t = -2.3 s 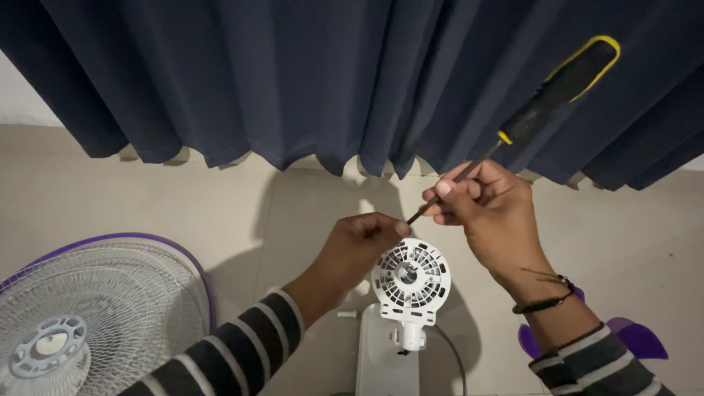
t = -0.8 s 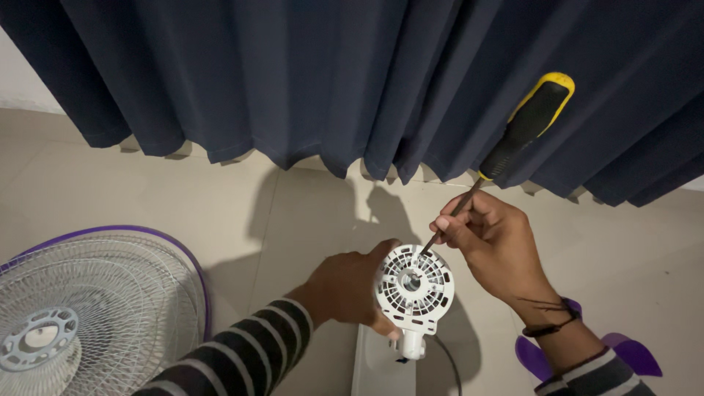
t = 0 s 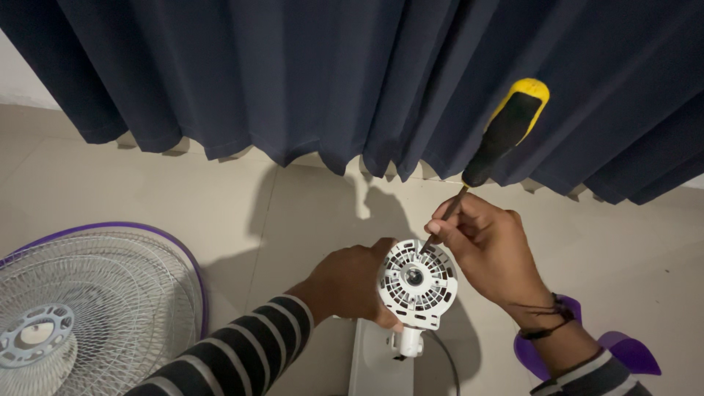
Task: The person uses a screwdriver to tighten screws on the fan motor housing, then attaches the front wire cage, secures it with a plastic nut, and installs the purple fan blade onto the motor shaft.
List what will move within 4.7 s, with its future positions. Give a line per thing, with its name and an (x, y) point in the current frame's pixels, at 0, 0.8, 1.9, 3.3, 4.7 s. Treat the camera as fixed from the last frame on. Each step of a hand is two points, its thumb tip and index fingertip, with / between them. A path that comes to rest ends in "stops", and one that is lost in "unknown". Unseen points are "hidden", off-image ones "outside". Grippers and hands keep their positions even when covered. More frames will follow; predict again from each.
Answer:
black and yellow screwdriver: (479, 169) (425, 193) (433, 192) (413, 197) (410, 205)
left hand: (397, 333)/(390, 251) (397, 328)/(390, 255) (397, 330)/(391, 258) (422, 244)/(415, 223) (421, 230)/(421, 226)
right hand: (434, 226)/(433, 226) (411, 236)/(422, 238) (409, 241)/(428, 249) (411, 250)/(428, 245) (416, 244)/(424, 248)

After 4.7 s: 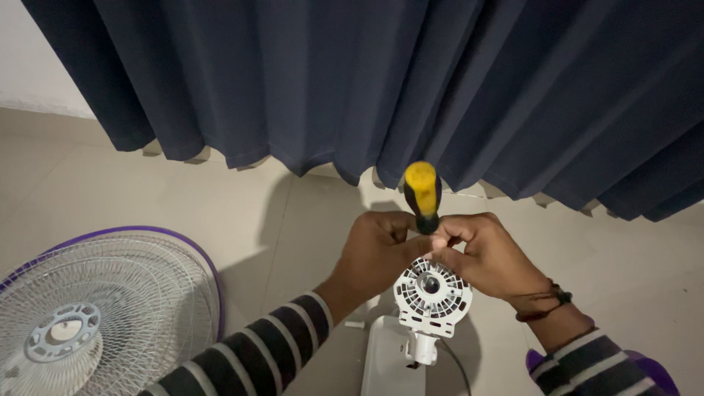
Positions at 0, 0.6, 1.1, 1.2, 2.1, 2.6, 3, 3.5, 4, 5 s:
black and yellow screwdriver: (426, 216) (432, 226) (413, 231) (414, 231) (425, 227) (432, 217) (441, 214) (460, 178) (480, 183) (481, 183)
left hand: (436, 241)/(436, 236) (448, 249)/(440, 255) (429, 262)/(416, 259) (427, 262)/(415, 265) (420, 343)/(406, 258) (419, 342)/(406, 255) (420, 343)/(406, 253) (406, 307)/(382, 249) (368, 250)/(388, 257) (375, 246)/(391, 253)
right hand: (430, 254)/(438, 258) (437, 219)/(396, 202) (425, 227)/(420, 209) (422, 229)/(423, 210) (453, 241)/(423, 213) (420, 245)/(421, 205) (417, 238)/(458, 214) (450, 163)/(481, 184) (484, 151)/(499, 171) (487, 151)/(498, 172)

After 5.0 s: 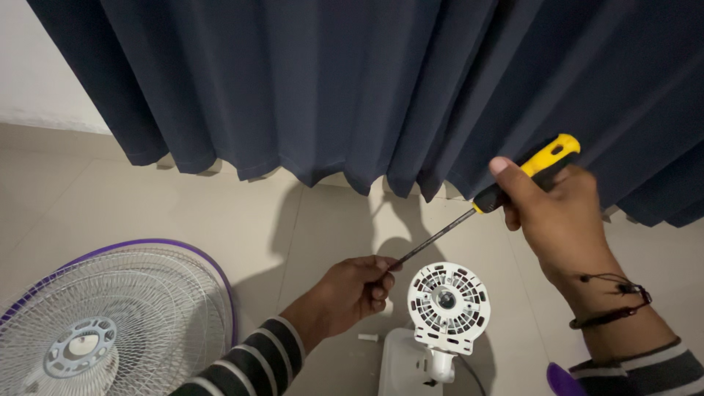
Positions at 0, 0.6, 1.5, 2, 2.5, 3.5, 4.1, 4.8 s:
black and yellow screwdriver: (489, 199) (504, 195) (492, 199) (494, 197) (489, 201) (523, 176) (571, 200) (554, 229)
left hand: (382, 264)/(399, 271) (377, 258)/(393, 266) (375, 248)/(390, 263) (367, 236)/(383, 248) (366, 235)/(380, 244) (385, 218)/(395, 239) (445, 335)/(427, 296) (440, 336)/(408, 302)
right hand: (494, 166)/(507, 188) (517, 158)/(522, 177) (503, 173)/(510, 193) (511, 171)/(511, 190) (500, 184)/(499, 193) (508, 173)/(498, 168) (544, 216)/(530, 207) (525, 256)/(511, 236)

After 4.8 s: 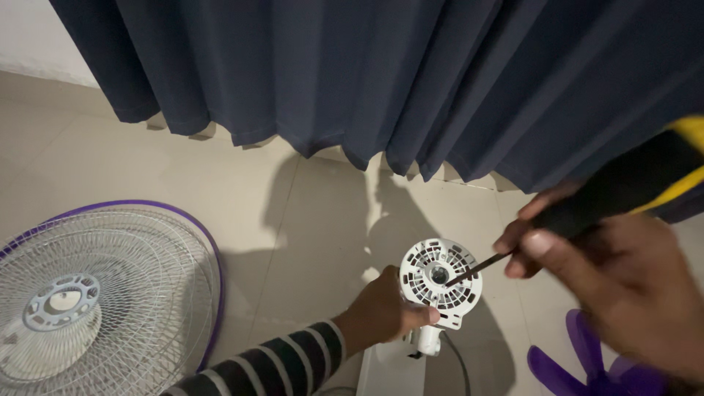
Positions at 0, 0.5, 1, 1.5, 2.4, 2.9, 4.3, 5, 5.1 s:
black and yellow screwdriver: (572, 216) (505, 253) (497, 253) (487, 255) (471, 268) (462, 260) (467, 251) (462, 237) (458, 234)
left hand: (437, 317)/(405, 282) (438, 318)/(419, 316) (442, 319)/(415, 314) (443, 319)/(423, 317) (441, 320)/(432, 307) (439, 313)/(435, 303) (443, 312)/(404, 298) (459, 276)/(442, 275) (447, 284)/(432, 276)
right hand: (539, 241)/(525, 220) (478, 289)/(470, 280) (469, 288)/(463, 281) (462, 287)/(454, 269) (453, 297)/(449, 294) (446, 297)/(437, 292) (445, 294)/(438, 284) (435, 274)/(470, 284) (443, 278)/(467, 282)

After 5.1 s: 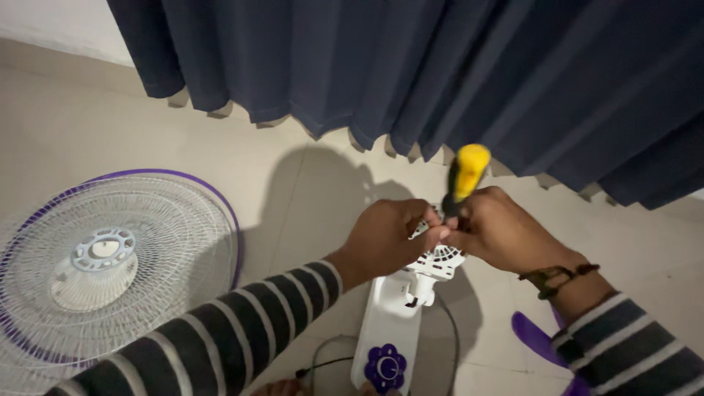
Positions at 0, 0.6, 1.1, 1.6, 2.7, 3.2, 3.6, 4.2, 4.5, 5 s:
black and yellow screwdriver: (455, 198) (436, 206) (440, 197) (455, 214) (450, 196) (431, 210) (423, 207) (425, 195) (430, 194) (479, 148)
left hand: (444, 238)/(432, 233) (444, 233)/(423, 236) (450, 238)/(444, 221) (437, 294)/(395, 265) (430, 292)/(425, 290) (428, 291)/(426, 288) (432, 290)/(425, 288) (431, 292)/(427, 289) (430, 292)/(425, 285) (419, 309)/(413, 295)
right hand: (441, 236)/(462, 241) (460, 218)/(434, 160) (417, 213)/(424, 180) (475, 201)/(454, 186) (434, 219)/(426, 184) (449, 208)/(405, 183) (426, 227)/(414, 200) (402, 215)/(430, 196) (418, 214)/(447, 195) (483, 131)/(512, 133)

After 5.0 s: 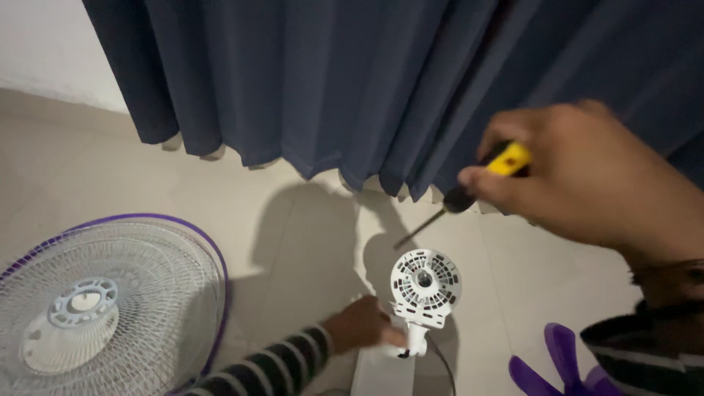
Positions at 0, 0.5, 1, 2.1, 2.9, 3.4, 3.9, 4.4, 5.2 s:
black and yellow screwdriver: (462, 196) (460, 197) (465, 198) (455, 209) (455, 213) (447, 217) (447, 224) (433, 223) (408, 237)
left hand: (411, 347)/(405, 331) (366, 242)/(373, 254) (380, 251)/(378, 262) (397, 263)/(385, 262) (393, 261)/(385, 261) (400, 264)/(389, 265) (409, 268)/(407, 264) (411, 273)/(402, 278) (417, 271)/(405, 265)
right hand: (465, 181)/(492, 181) (472, 176)/(488, 184) (470, 178)/(490, 184) (462, 183)/(490, 195) (464, 198)/(481, 193) (449, 208)/(478, 198) (445, 214)/(481, 205) (418, 230)/(453, 206) (390, 251)/(398, 215)

